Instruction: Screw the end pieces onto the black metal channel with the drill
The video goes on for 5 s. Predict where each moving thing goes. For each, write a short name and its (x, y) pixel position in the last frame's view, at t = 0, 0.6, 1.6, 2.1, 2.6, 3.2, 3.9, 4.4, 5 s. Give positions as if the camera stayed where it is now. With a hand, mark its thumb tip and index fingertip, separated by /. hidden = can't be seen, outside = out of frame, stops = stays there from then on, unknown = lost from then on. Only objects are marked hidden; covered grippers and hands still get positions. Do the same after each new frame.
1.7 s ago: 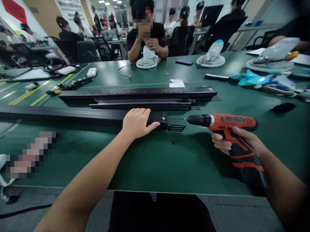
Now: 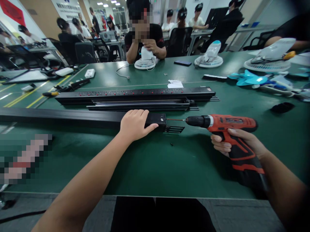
right hand: (229, 131)/(221, 136) (230, 130)/(221, 136) (229, 129)/(214, 129) (230, 129)/(214, 128) (230, 129)/(214, 129) (231, 129)/(214, 129) (230, 129)/(215, 130) (229, 130)/(216, 132) (230, 129)/(218, 135)

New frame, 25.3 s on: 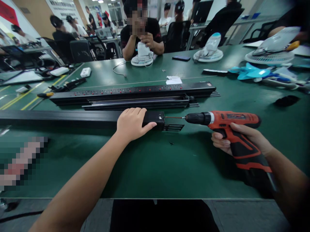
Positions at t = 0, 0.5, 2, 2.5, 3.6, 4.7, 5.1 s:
right hand: (231, 125)/(217, 128) (231, 125)/(216, 128) (231, 125)/(217, 130) (231, 125)/(216, 130) (231, 125)/(217, 129) (233, 125)/(219, 133) (233, 126)/(220, 137)

